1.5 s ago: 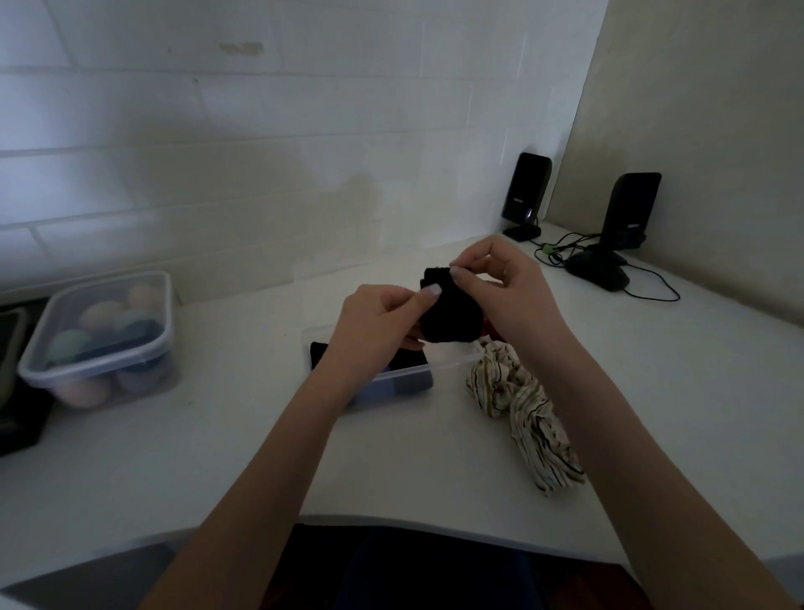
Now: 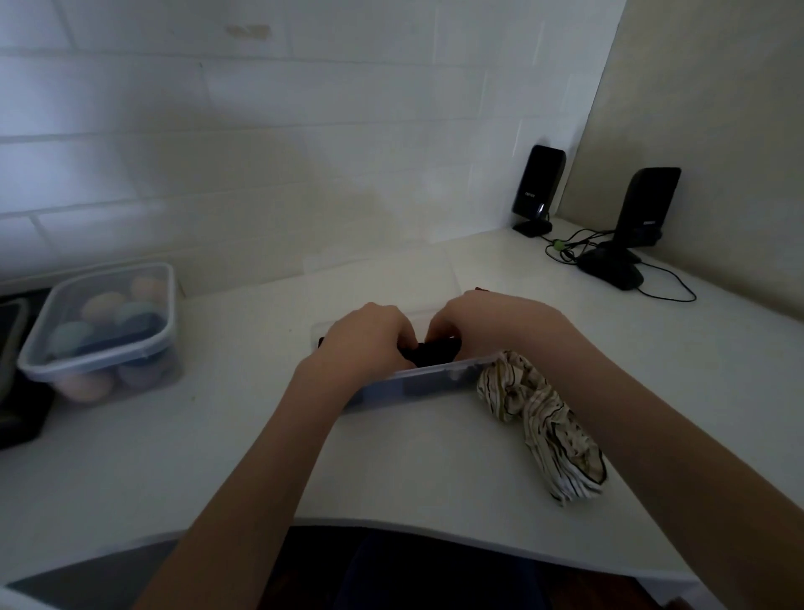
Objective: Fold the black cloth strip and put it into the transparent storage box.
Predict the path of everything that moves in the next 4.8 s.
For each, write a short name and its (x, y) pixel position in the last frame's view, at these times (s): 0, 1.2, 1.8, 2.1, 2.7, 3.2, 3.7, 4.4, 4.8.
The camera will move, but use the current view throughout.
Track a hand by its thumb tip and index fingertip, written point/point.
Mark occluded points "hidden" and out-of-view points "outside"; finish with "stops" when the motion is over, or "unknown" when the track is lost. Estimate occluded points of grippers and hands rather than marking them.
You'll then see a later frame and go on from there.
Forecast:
black cloth strip: (437, 351) (457, 344) (457, 344) (454, 339) (444, 344) (453, 330) (455, 329) (435, 346) (442, 352)
left hand: (417, 359)/(421, 351) (390, 337)/(405, 330) (348, 319)/(369, 318) (388, 320)/(405, 317) (420, 348)/(433, 335) (419, 322)/(434, 322) (451, 347)/(436, 324) (420, 348)/(423, 342) (424, 358)/(432, 347)
right hand: (443, 375)/(426, 349) (453, 307)/(434, 313) (503, 303)/(481, 300) (452, 346)/(437, 328) (447, 345)/(442, 339) (455, 337)/(455, 308) (454, 337)/(447, 311) (454, 352)/(450, 355) (443, 355)/(430, 346)

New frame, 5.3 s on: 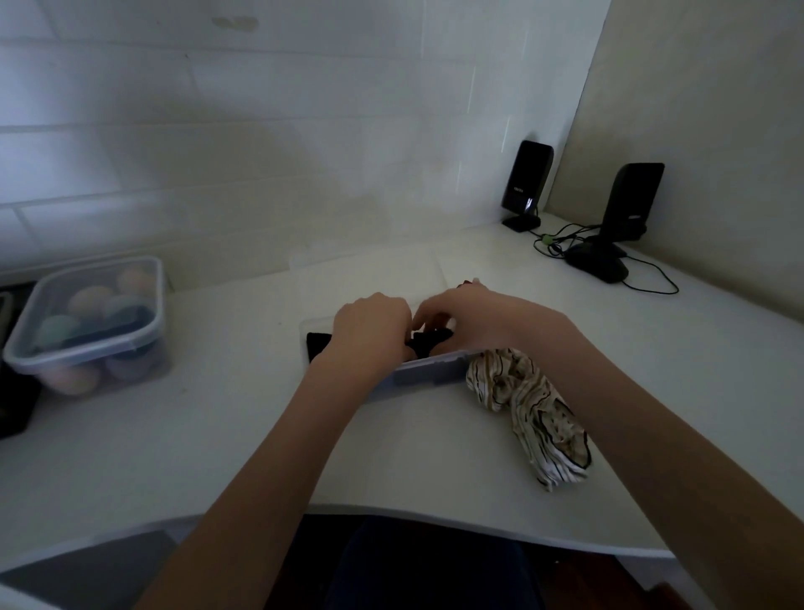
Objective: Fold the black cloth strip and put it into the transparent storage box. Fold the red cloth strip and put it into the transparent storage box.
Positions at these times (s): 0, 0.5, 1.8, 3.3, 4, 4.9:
red cloth strip: hidden (468, 301) (378, 275) (330, 353) stops
left hand: (408, 343)/(403, 335) (348, 313)/(385, 309) (375, 275)/(390, 255) (326, 344)/(345, 324) (342, 372)/(324, 344) (319, 353)/(320, 338)
right hand: (426, 350)/(412, 331) (471, 326)/(470, 305) (390, 315)/(381, 278) (356, 344)/(333, 326) (342, 387)/(338, 343) (370, 350)/(355, 315)

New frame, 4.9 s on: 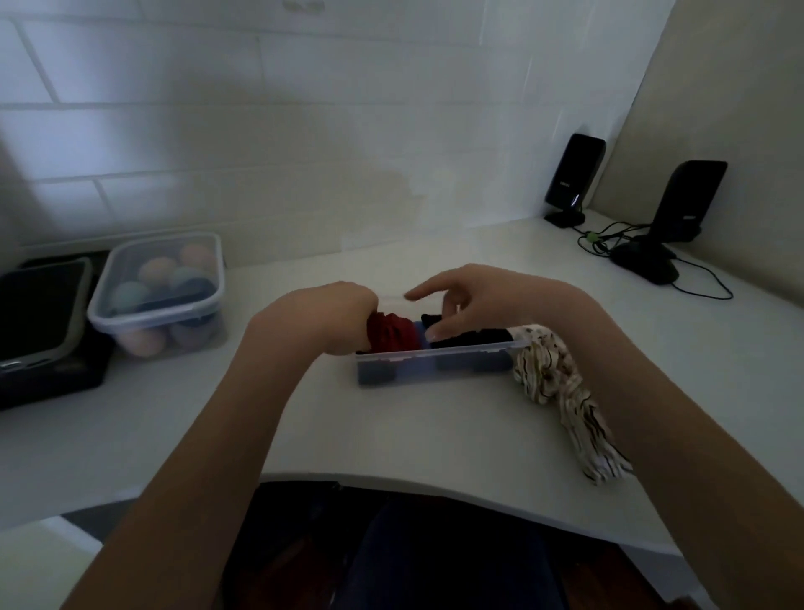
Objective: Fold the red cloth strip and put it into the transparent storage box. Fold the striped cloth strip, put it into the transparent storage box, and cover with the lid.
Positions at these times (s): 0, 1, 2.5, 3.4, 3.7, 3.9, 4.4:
red cloth strip: (391, 333) (407, 341) stops
striped cloth strip: (569, 400) (577, 385) (483, 246) (478, 275) (468, 283) (470, 283) (469, 301)
left hand: (368, 333)/(367, 320) (459, 301)/(448, 291) (446, 230)/(448, 231) (474, 264)/(480, 251) (474, 272)/(486, 256) (457, 266)/(451, 259) (443, 307)/(465, 269)
right hand: (420, 333)/(404, 299) (551, 301)/(554, 304) (515, 258)/(512, 216) (486, 241)/(471, 211) (463, 264)/(468, 201) (473, 263)/(472, 200) (506, 287)/(472, 274)

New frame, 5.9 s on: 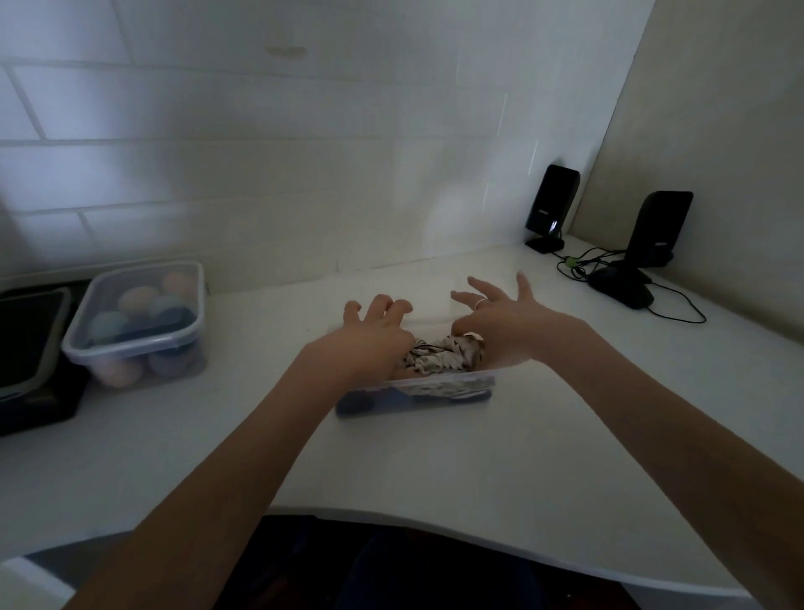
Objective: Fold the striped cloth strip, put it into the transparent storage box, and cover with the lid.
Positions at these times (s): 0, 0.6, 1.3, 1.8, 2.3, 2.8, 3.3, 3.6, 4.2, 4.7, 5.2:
striped cloth strip: (442, 360) (437, 364) (436, 363) (434, 363) (430, 365) (420, 364) (426, 361) (428, 347) stops
transparent storage box with hinged lid: (415, 381) (415, 381) (415, 381) (415, 381) (415, 381) (415, 381) (415, 381) (415, 381) (410, 347) (414, 345) (420, 352)
left hand: (407, 368)/(394, 352) (405, 371)/(410, 348) (406, 366)/(404, 339) (402, 371)/(402, 335) (401, 372)/(405, 338) (380, 370)/(391, 342) (341, 346)/(370, 312) (376, 365)/(326, 286) (314, 288)/(347, 292) (309, 289)/(349, 295) (374, 326)/(363, 305)
right hand: (464, 366)/(449, 336) (464, 362)/(439, 344) (461, 358)/(446, 339) (473, 365)/(447, 351) (465, 370)/(451, 352) (440, 368)/(421, 342) (457, 363)/(425, 329) (453, 342)/(463, 284) (474, 283)/(460, 295) (512, 289)/(483, 276) (472, 320)/(468, 309)

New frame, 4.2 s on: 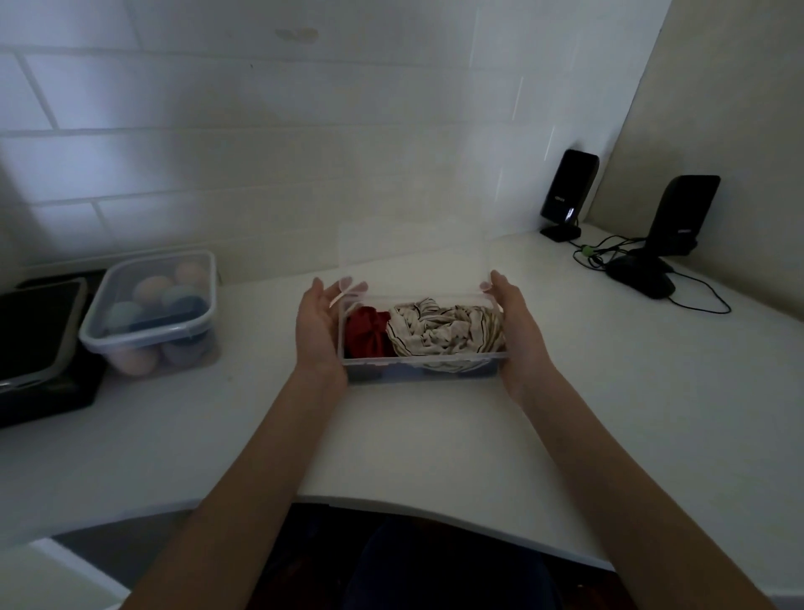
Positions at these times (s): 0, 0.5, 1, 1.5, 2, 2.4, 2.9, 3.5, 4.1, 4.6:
transparent storage box with hinged lid: (423, 337) (427, 335) (433, 342) (430, 344) (428, 346) (429, 345) (397, 328) (277, 273) (268, 258) (272, 256)
left hand: (325, 278)/(358, 281) (320, 279)/(360, 284) (386, 315)/(374, 294) (383, 331)/(372, 301) (396, 322)/(401, 302) (410, 359)/(412, 306) (422, 367)/(399, 294) (330, 312)/(288, 264) (319, 298)/(280, 254) (317, 297)/(278, 252)
right hand: (488, 272)/(473, 284) (527, 278)/(497, 264) (485, 310)/(481, 299) (471, 323)/(479, 291) (467, 317)/(462, 302) (464, 357)/(459, 313) (433, 346)/(417, 314) (317, 286)/(306, 271) (305, 270)/(297, 256) (315, 270)/(306, 259)

